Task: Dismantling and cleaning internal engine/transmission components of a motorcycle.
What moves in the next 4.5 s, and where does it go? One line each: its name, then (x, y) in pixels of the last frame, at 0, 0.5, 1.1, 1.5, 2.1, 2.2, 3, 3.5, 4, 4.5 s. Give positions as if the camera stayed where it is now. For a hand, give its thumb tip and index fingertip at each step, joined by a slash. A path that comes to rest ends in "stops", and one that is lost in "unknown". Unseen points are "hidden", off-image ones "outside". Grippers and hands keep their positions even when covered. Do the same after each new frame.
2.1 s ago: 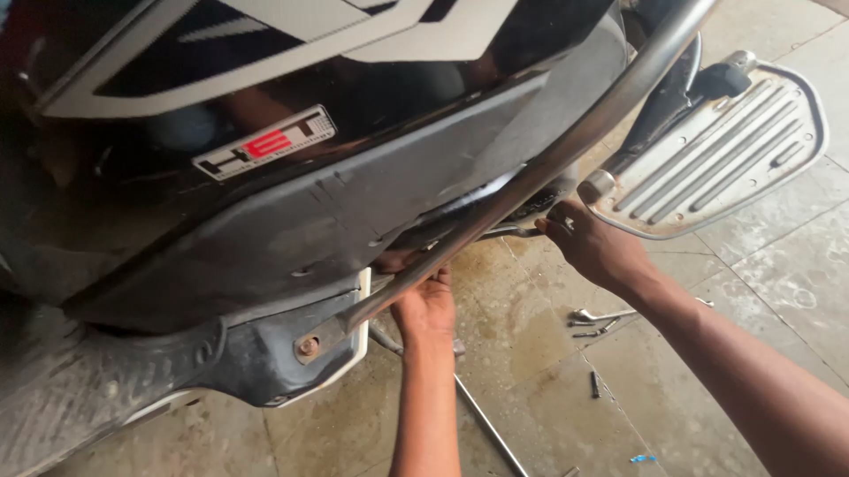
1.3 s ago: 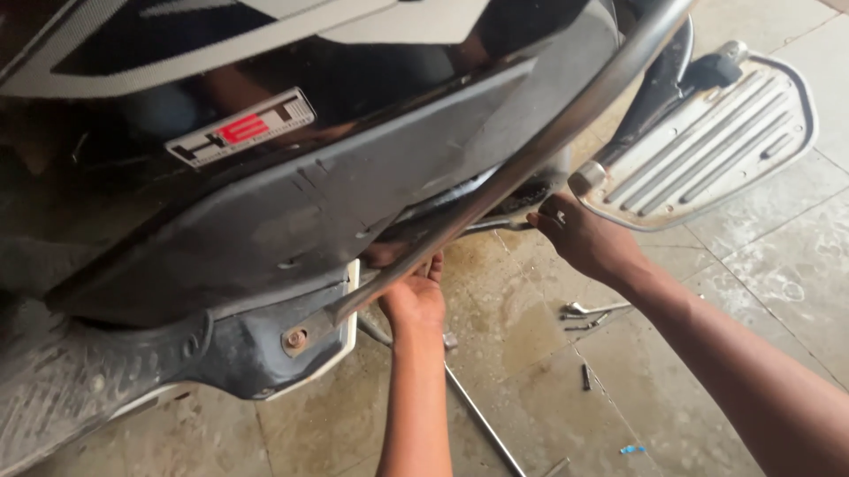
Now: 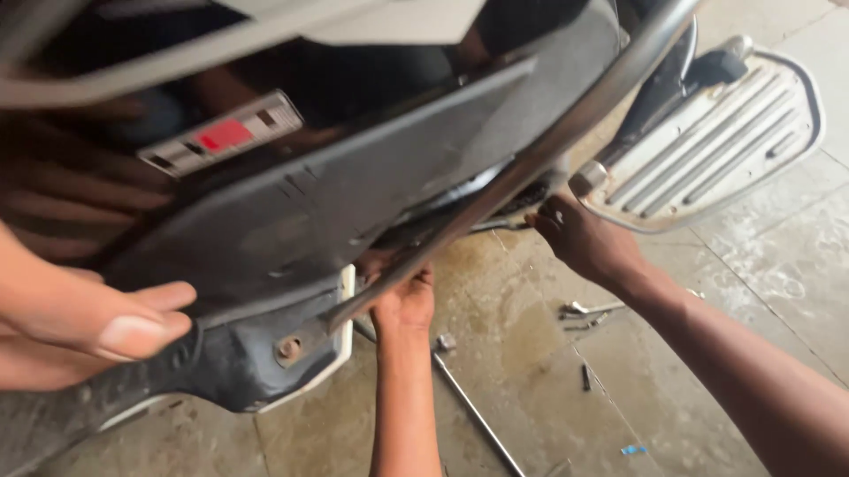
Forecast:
black metal transmission cover: (467, 212) (467, 209) (464, 209) (461, 209) (462, 218) (462, 217) (469, 225) (482, 241) (483, 295) (467, 297)
left hand: (376, 247)/(389, 246) (390, 240)/(395, 239) (405, 252)/(402, 244) (390, 248)/(412, 252) (393, 258)/(407, 272) (400, 257)/(406, 269) (321, 291)/(346, 257) (331, 315)/(357, 272) (339, 327)/(352, 286) (340, 306)/(356, 280)
right hand: (531, 219)/(546, 218) (534, 217)/(549, 212) (534, 216)/(553, 211) (530, 214)/(550, 212) (529, 217)/(552, 217) (530, 220)/(550, 221) (536, 226)/(555, 231) (559, 291)/(572, 287) (527, 345)/(539, 323) (509, 346)/(516, 334)

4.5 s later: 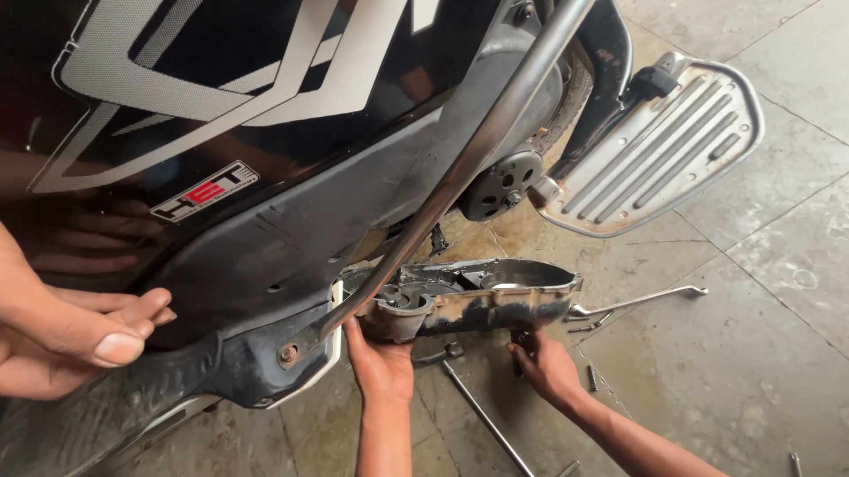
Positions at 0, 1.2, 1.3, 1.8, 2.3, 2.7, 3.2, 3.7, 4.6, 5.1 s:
black metal transmission cover: (464, 302) (467, 308) (469, 305) (463, 303) (463, 305) (464, 309) (465, 309) (466, 311) (506, 294) (510, 296)
left hand: (344, 315)/(361, 291) (354, 292)/(360, 290) (353, 295)/(359, 293) (351, 303)/(359, 294) (350, 309)/(355, 295) (350, 305)/(361, 298) (351, 307)/(363, 306) (350, 306)/(361, 306) (384, 311)/(395, 298) (399, 309)/(409, 300)
right hand: (511, 346)/(519, 334) (510, 355)/(516, 349) (511, 353)/(518, 351) (512, 349)/(523, 343) (517, 357)/(524, 346) (514, 359)/(520, 356) (512, 356)/(520, 361) (510, 357)/(518, 356) (590, 333)/(596, 320) (605, 320)/(607, 315)

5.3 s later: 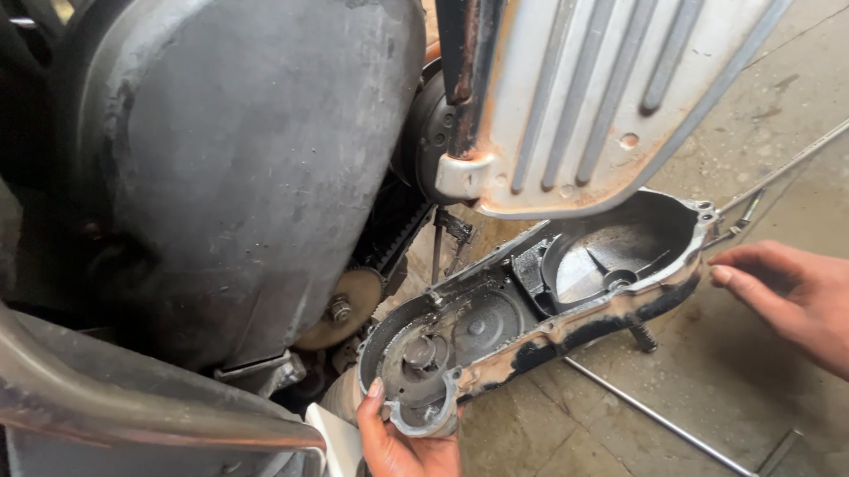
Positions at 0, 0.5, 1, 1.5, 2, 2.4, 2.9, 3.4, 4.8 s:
black metal transmission cover: (533, 307) (529, 314) (535, 315) (536, 312) (528, 316) (520, 317) (505, 313) (504, 317) (538, 292)
left hand: (373, 386)/(398, 353) (376, 388)/(400, 353) (377, 392)/(401, 357) (377, 391)/(401, 359) (377, 402)/(396, 363) (371, 401)/(388, 362) (358, 398)/(380, 362) (358, 397)/(380, 361) (380, 381)/(393, 349)
right hand: (724, 279)/(718, 265) (707, 273)/(708, 264) (713, 269)/(708, 260) (717, 257)/(714, 251) (610, 314)/(617, 283) (583, 356)/(577, 313) (715, 379)/(677, 231) (644, 443)/(659, 215) (332, 328)/(384, 314)

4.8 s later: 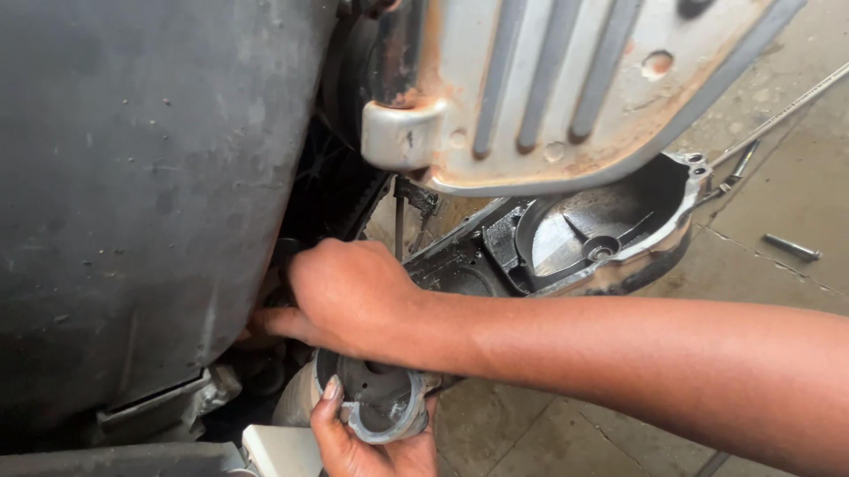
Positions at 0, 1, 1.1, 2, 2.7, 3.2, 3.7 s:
black metal transmission cover: (511, 272) (493, 269) (499, 267) (467, 325) (470, 320) (459, 318) (463, 305)
left hand: (325, 382)/(347, 340) (297, 395)/(320, 354) (303, 391)/(326, 347) (321, 373)/(350, 328) (319, 370)/(347, 326) (306, 369)/(338, 328) (297, 365)/(331, 323)
right hand: (259, 328)/(328, 304) (282, 375)/(288, 254) (292, 383)/(283, 255) (378, 270)/(327, 189) (394, 251)/(332, 224) (389, 224)/(345, 175) (378, 274)/(322, 233)

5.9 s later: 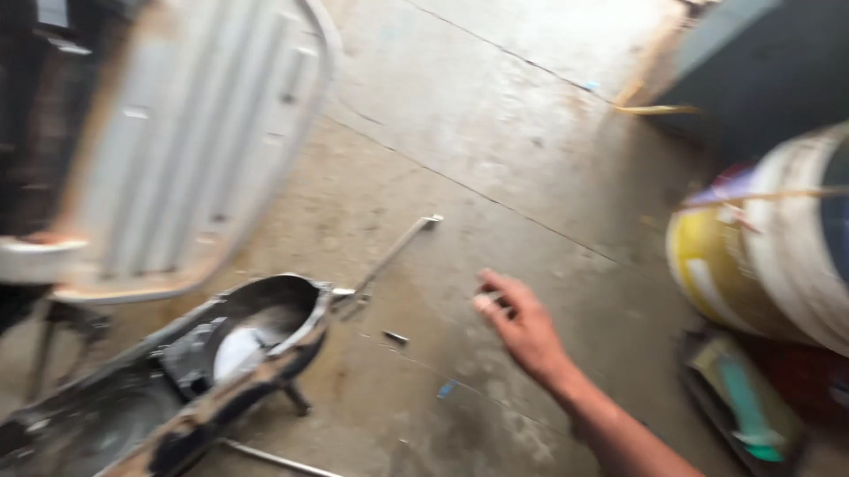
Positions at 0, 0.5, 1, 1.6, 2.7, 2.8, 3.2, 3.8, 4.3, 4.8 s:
dark cleaning rag: hidden (599, 437) (450, 442) outside outside outside outside outside outside outside
right hand: (483, 314)/(482, 286) (613, 465)/(605, 430) unknown

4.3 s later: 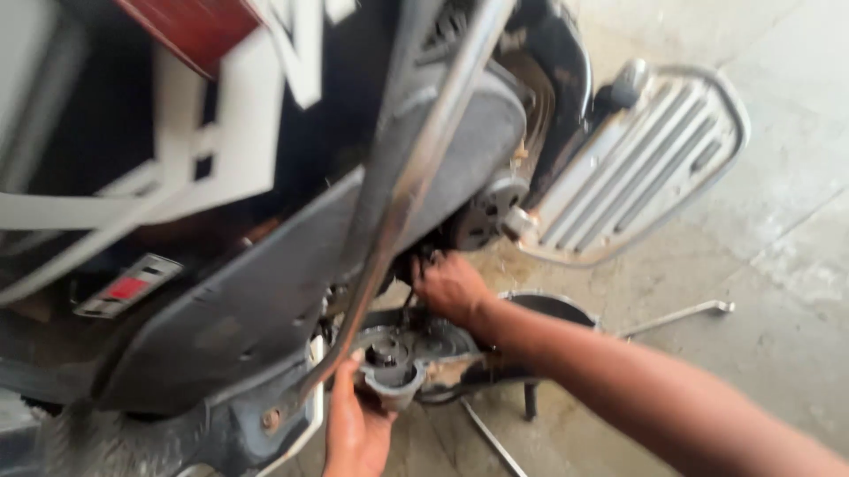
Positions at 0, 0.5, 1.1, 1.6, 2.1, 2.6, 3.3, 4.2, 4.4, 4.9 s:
dark cleaning rag: (424, 258) (432, 310) (396, 314) hidden hidden hidden hidden hidden hidden (634, 454)
round perforated clutch drum: (491, 212) (491, 212) (491, 212) (491, 212) (483, 212) (488, 212) (471, 210) (487, 216) stops
right hand: (426, 281)/(416, 257) (452, 312)/(447, 289) (410, 303)/(408, 287) (554, 326)/(541, 307) (454, 231)/(480, 200) (483, 206)/(481, 197) (454, 248)/(516, 175) (505, 213)/(503, 224) (479, 237)/(481, 228) (484, 209)/(477, 215)

